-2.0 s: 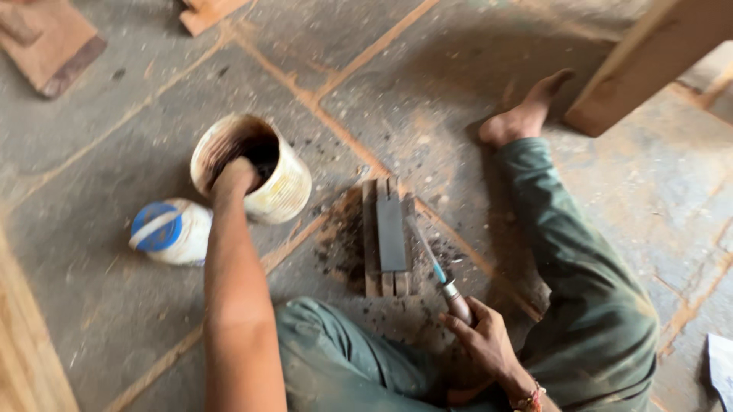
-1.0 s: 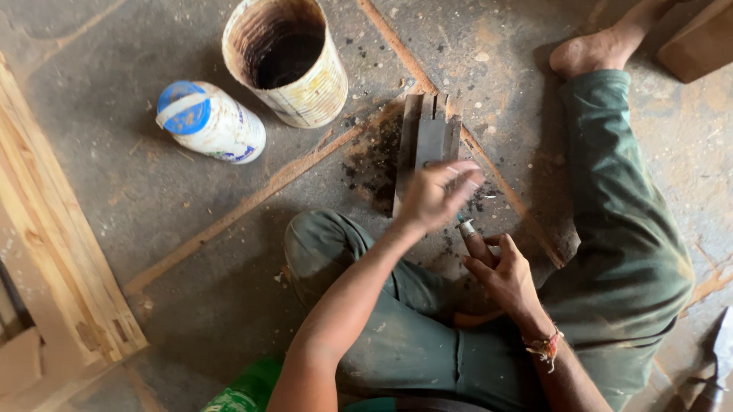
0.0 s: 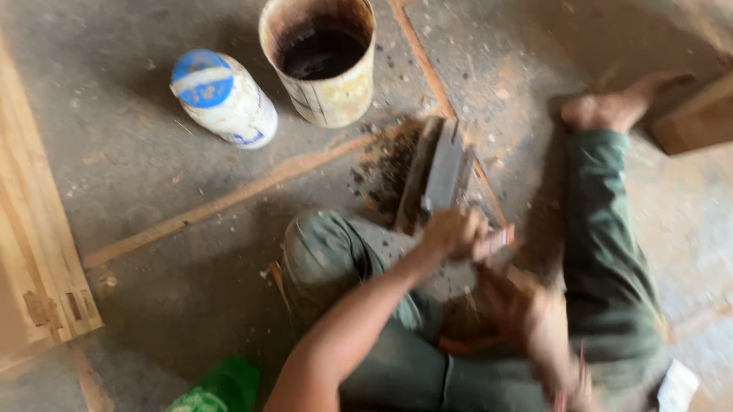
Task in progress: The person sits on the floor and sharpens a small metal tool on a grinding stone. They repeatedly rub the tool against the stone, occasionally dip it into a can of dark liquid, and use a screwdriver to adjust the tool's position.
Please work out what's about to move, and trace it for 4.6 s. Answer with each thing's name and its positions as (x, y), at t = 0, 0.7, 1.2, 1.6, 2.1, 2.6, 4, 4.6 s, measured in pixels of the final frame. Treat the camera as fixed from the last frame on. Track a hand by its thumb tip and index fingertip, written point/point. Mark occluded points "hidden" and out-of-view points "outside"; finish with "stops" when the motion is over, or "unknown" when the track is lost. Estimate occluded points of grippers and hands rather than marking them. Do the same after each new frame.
narrow chisel with wooden handle and blue band: (479, 261) (499, 207) (496, 202) (480, 235) (488, 241) (479, 233) (483, 277) (497, 215)
left hand: (510, 232)/(476, 241) (531, 181)/(495, 193) (525, 177)/(490, 190) (507, 221)/(483, 223) (519, 219)/(487, 227) (506, 216)/(483, 226) (516, 251)/(481, 257) (524, 196)/(489, 205)
right hand: (482, 278)/(483, 260) (507, 224)/(512, 216) (504, 220)/(511, 213) (484, 246)/(501, 249) (491, 257)/(498, 250) (486, 262)/(503, 246) (488, 294)/(497, 279) (500, 234)/(505, 230)

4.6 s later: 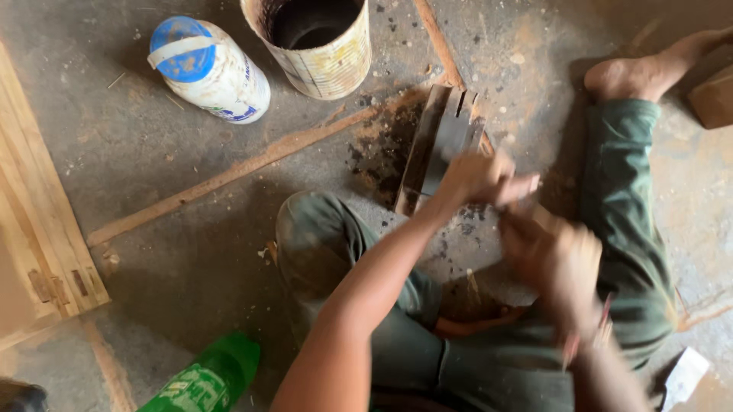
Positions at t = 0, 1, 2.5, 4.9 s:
narrow chisel with wooden handle and blue band: (503, 206) (495, 215) (493, 204) (463, 228)
left hand: (532, 187)/(495, 196) (526, 190)/(493, 200) (521, 180)/(485, 194) (428, 157)/(424, 147)

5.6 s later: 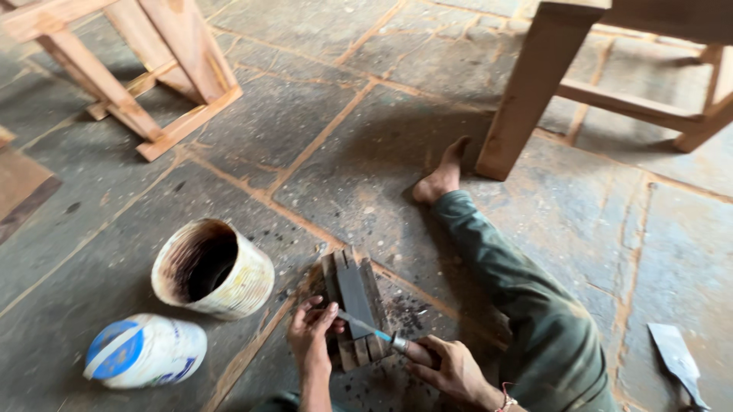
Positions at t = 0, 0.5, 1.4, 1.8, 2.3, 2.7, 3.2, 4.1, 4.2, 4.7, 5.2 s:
narrow chisel with wooden handle and blue band: (392, 340) (394, 339) (407, 341) (408, 328) (408, 329) (396, 332) (377, 284) (379, 305) (376, 285) stops
left hand: (332, 306)/(322, 299) (333, 304)/(324, 297) (323, 299)/(322, 296) (335, 300)/(333, 295) (390, 338)/(367, 295) (384, 349)/(366, 306) (368, 304)/(351, 275) (365, 329)/(356, 295) (362, 311)/(351, 284) (363, 316)/(351, 279) (370, 314)/(352, 280)
right hand: (412, 369)/(416, 345) (412, 368)/(420, 347) (419, 368)/(424, 352) (419, 349)/(429, 333) (417, 350)/(422, 329) (392, 331)/(381, 308) (379, 294)/(361, 276) (383, 312)/(365, 290) (379, 292)/(361, 275) (379, 294)/(360, 277) (385, 299)/(366, 278)

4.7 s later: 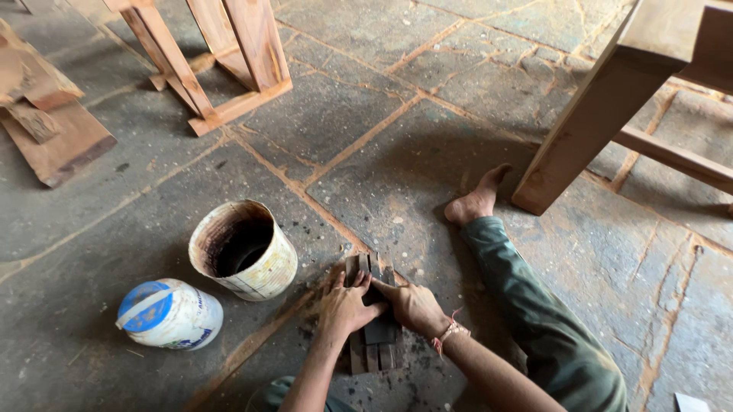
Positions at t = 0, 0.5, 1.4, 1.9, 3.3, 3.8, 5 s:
narrow chisel with wooden handle and blue band: (387, 294) (390, 296) (399, 348) (404, 320) (402, 321) (398, 313) (411, 339)
left hand: (374, 321)/(366, 282) (380, 321)/(366, 284) (383, 364)/(379, 320) (391, 339)/(384, 296) (388, 335)/(380, 291) (385, 333)/(377, 289) (394, 352)/(386, 308)
right hand: (392, 302)/(375, 282) (397, 308)/(380, 284) (414, 359)/(414, 349) (417, 325)/(393, 293) (405, 321)/(388, 293) (405, 326)/(387, 292) (415, 342)/(394, 302)

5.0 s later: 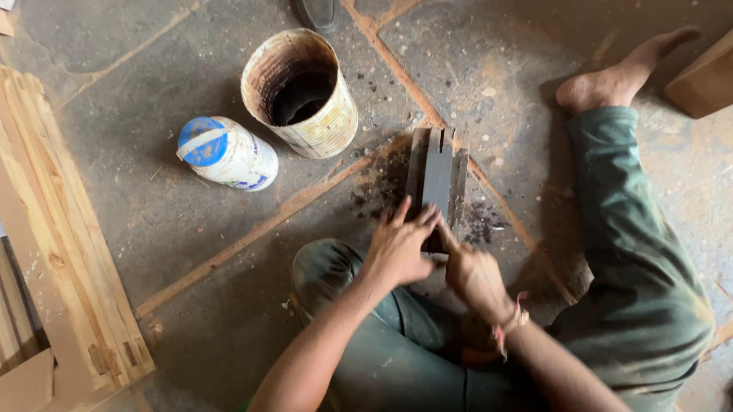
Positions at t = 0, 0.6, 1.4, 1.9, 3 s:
narrow chisel with wooden handle and blue band: (450, 248) (450, 204) (455, 204) (469, 160) (459, 262)
left hand: (428, 256)/(432, 211) (428, 225)/(432, 182) (430, 223)/(439, 173) (451, 163)/(437, 128) (438, 209)/(439, 204)
right hand: (455, 252)/(443, 208) (456, 221)/(445, 185) (461, 211)/(443, 176) (469, 170)/(463, 141) (452, 298)/(466, 288)

